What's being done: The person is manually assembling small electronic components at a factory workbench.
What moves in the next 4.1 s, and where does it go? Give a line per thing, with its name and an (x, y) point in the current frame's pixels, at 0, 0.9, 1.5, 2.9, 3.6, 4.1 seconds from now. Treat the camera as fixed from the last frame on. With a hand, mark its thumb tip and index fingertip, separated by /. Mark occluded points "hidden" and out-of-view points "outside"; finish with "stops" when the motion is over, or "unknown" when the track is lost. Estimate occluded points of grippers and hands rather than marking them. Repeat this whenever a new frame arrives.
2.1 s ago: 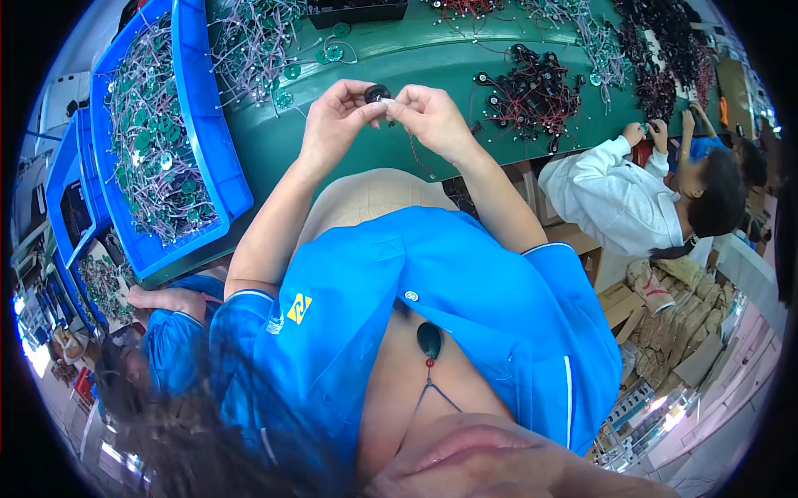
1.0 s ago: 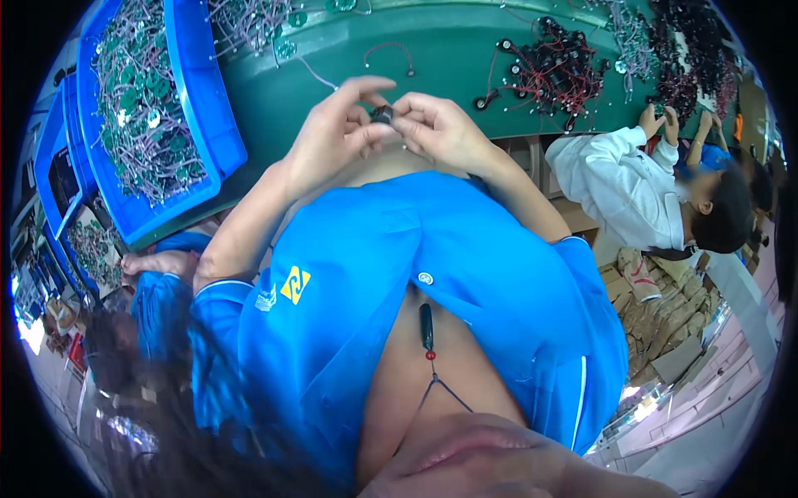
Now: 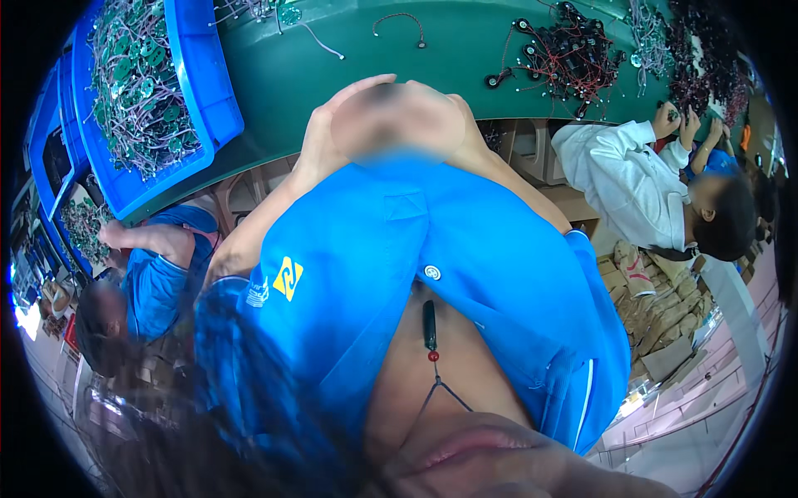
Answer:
black plastic housing: (362, 98) (362, 85) (467, 23) hidden hidden hidden
small disc with red wire: (420, 45) (420, 45) hidden (422, 60) outside (418, 14)
black plastic housing: hidden hidden hidden hidden outside (409, 6)
left hand: (382, 102)/(389, 81) (366, 85)/(374, 73) (472, 31)/(468, 18) outside outside (405, 19)/outside
right hand: (393, 115)/(403, 118) (411, 90)/(421, 88) (404, 78)/(404, 68) (422, 63)/(430, 65) outside (420, 17)/(419, 30)

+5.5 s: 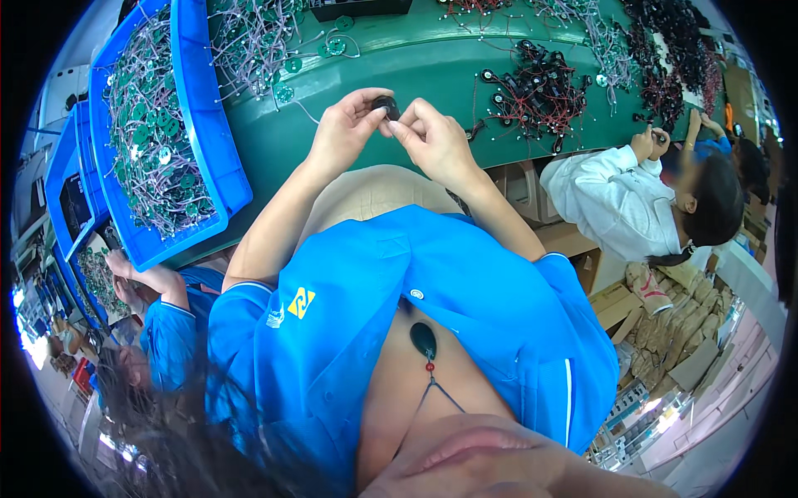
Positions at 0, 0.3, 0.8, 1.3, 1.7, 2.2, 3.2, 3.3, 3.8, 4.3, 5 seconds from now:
small disc with red wire: (388, 113) (399, 97) hidden hidden hidden hidden hidden hidden hidden hidden hidden
black plastic housing: (384, 107) (398, 96) (513, 97) hidden hidden hidden hidden hidden hidden hidden hidden
black plastic housing: hidden hidden hidden outside (329, 40) (348, 46) (354, 123) (351, 126) (352, 129) (330, 125) (337, 117)
small disc with red wire: hidden hidden hidden hidden hidden outside (357, 141) (350, 145) (353, 126) (346, 117) (340, 125)
left hand: (384, 108)/(390, 97) (396, 97)/(400, 89) (377, 2)/outside outside (332, 31)/(337, 25) (347, 42)/(349, 28) (347, 132)/(350, 111) (341, 131)/(342, 116) (350, 144)/(346, 127) (321, 134)/(327, 109) (330, 132)/(330, 108)
right hand: (395, 128)/(407, 129) (413, 107)/(429, 98) (507, 100)/(521, 93) (439, 3)/outside outside outside (357, 120)/(355, 119) (352, 129)/(352, 127) (358, 113)/(361, 114) (355, 122)/(364, 117) (346, 130)/(356, 131)

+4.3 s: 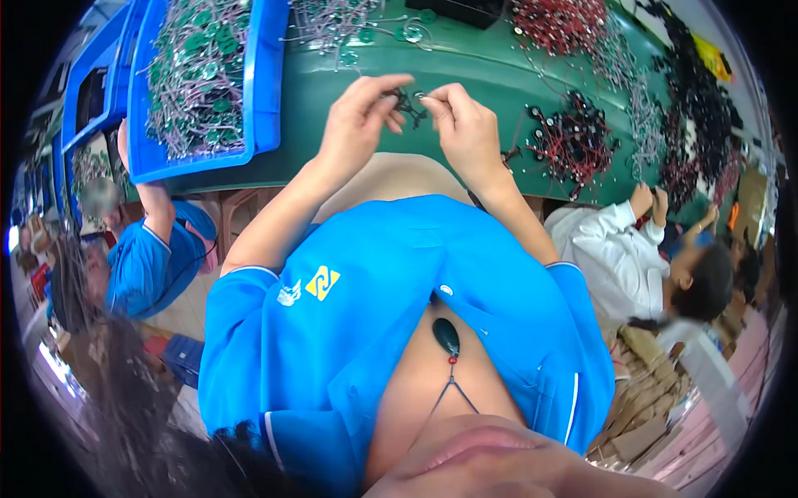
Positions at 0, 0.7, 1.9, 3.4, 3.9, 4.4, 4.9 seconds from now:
black plastic housing: (398, 98) (405, 94) (410, 100) (558, 98) stops
black plastic housing: hidden hidden hidden hidden (419, 21) (429, 47) (444, 49)
left hand: (391, 101)/(406, 81) (401, 103)/(408, 81) (413, 98)/(418, 86) outside (422, 19)/(429, 14) (428, 45)/(432, 37) (440, 45)/(449, 37)
right hand: (428, 103)/(436, 102) (416, 107)/(423, 112) (423, 118)/(435, 105) (469, 47)/(470, 47) (525, 44)/(525, 39) (529, 44)/(529, 42) (471, 55)/(472, 59)

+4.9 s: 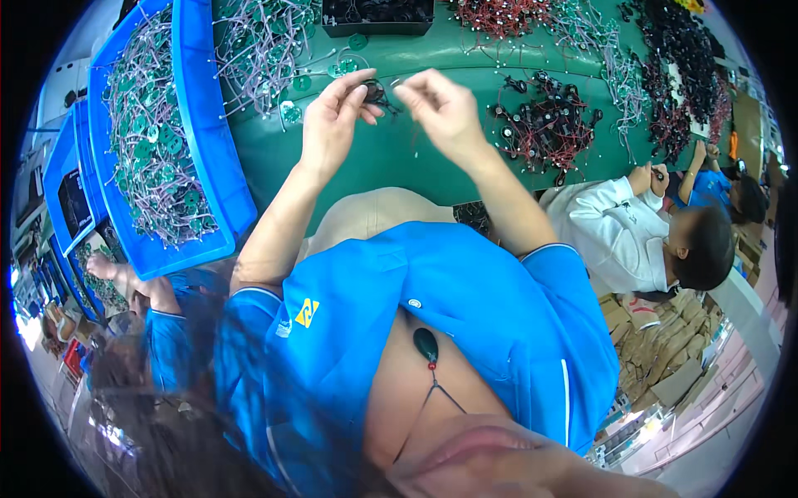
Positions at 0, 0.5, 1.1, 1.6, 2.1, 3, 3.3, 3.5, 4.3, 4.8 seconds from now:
black plastic housing: (372, 92) (375, 125) (373, 139) (454, 122) (513, 87) hidden hidden hidden hidden hidden
small disc with red wire: (397, 83) (384, 133) (377, 143) (452, 119) hidden hidden hidden hidden hidden hidden
black plastic housing: hidden hidden hidden hidden hidden outside (357, 21) (366, 38) (387, 118) (381, 138)
small disc with red wire: hidden hidden hidden hidden hidden hidden hidden hidden (392, 118) (384, 143)
left hand: (366, 90)/(374, 75) (379, 138)/(376, 108) (376, 140)/(374, 128) (409, 119)/(409, 107) (359, 17)/(360, 8) outside (356, 12)/(365, 6) (363, 29)/(364, 26) (376, 112)/(392, 108) (378, 142)/(383, 119)
right hand: (400, 93)/(404, 93) (390, 142)/(394, 141) (388, 162)/(403, 159) (455, 131)/(463, 124) (502, 80)/(514, 74) (469, 33)/(470, 29) (434, 18)/(430, 12) (439, 21)/(445, 20) (395, 122)/(394, 126) (391, 157)/(397, 155)

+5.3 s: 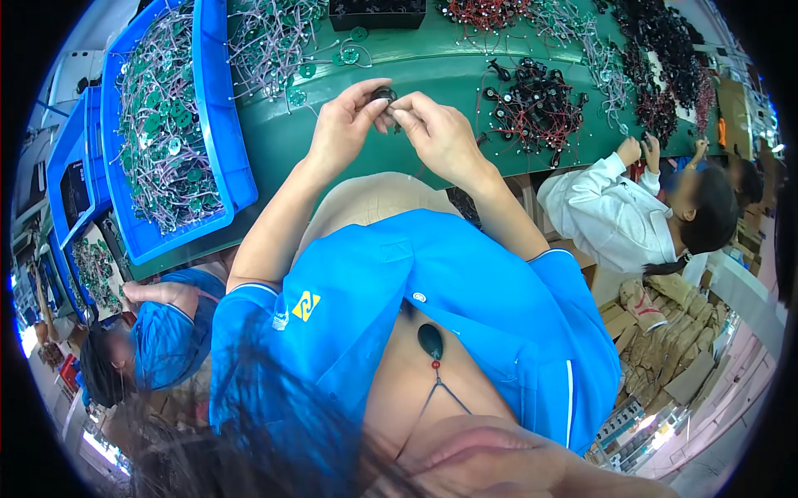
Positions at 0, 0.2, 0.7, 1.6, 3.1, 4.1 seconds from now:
black plastic housing: (383, 97) (387, 98) (380, 97) (505, 91) hidden hidden
small disc with red wire: (388, 102) (391, 102) (384, 101) (504, 90) hidden hidden
black plastic housing: hidden hidden hidden hidden (389, 35) (388, 93)
small disc with red wire: hidden hidden hidden hidden (425, 22) (395, 98)
left hand: (384, 104)/(391, 85) (388, 103)/(392, 86) (381, 96)/(388, 84) (369, 47)/(369, 45) (384, 33)/(390, 24) (392, 102)/(388, 84)
right hand: (398, 113)/(402, 114) (402, 110)/(409, 112) (389, 123)/(399, 121) (503, 97)/(514, 90) (427, 26)/(426, 28) (400, 103)/(403, 118)

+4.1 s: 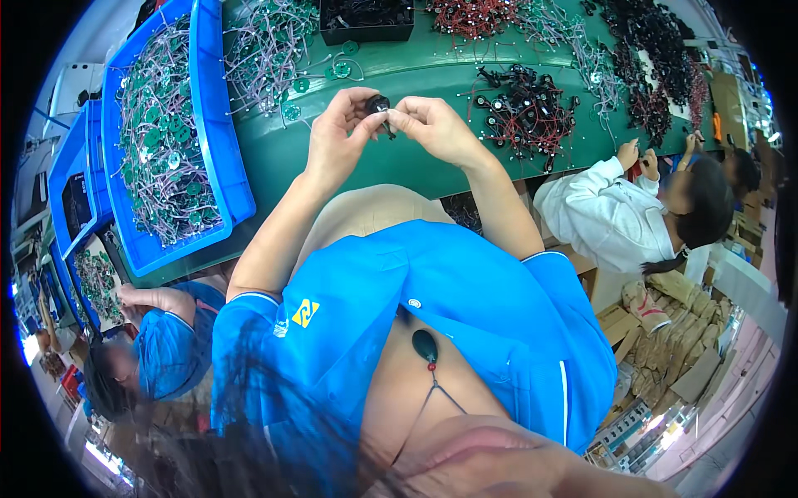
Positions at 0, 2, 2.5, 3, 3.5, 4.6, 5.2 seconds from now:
black plastic housing: hidden (350, 12) (340, 5) (368, 55) (372, 68) (383, 104) (382, 107)
small disc with red wire: hidden hidden hidden (465, 15) (390, 58) (388, 108) (386, 111)
left hand: (380, 115)/(376, 97) (359, 12)/(352, 7) (343, 9)/(346, 2) (364, 55)/(369, 47) (366, 70)/(369, 52) (387, 110)/(386, 91) (384, 108)/(387, 96)
right hand: (389, 115)/(392, 130) (413, 58)/(414, 57) (436, 34)/(432, 32) (457, 19)/(461, 14) (397, 65)/(398, 70) (401, 122)/(406, 118) (398, 127)/(402, 125)

